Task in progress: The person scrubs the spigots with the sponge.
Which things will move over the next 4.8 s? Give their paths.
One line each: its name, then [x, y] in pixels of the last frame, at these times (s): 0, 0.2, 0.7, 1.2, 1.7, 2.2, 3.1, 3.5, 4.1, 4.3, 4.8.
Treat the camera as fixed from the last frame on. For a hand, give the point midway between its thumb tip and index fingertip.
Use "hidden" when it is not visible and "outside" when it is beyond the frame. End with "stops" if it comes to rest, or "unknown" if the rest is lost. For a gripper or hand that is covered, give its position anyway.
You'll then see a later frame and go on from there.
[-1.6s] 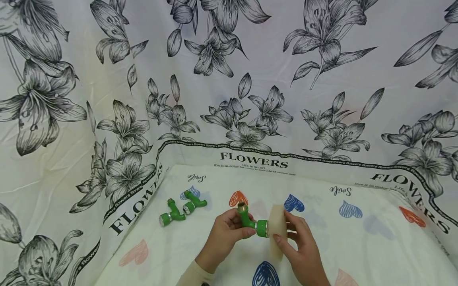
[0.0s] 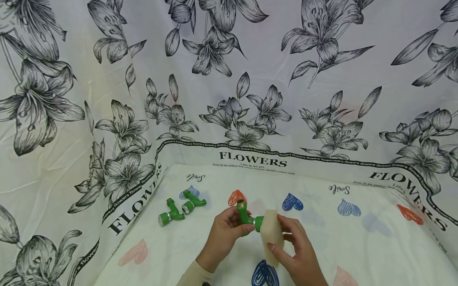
green spigot: [248, 220] [248, 221] [250, 225] [250, 225] [247, 221] [247, 221] [249, 223] [243, 218] [194, 212] [190, 219] [193, 224]
left hand: [248, 220] [249, 222] [250, 227] [251, 226] [248, 223] [249, 224] [250, 223] [239, 219] [189, 213] [184, 218] [187, 222]

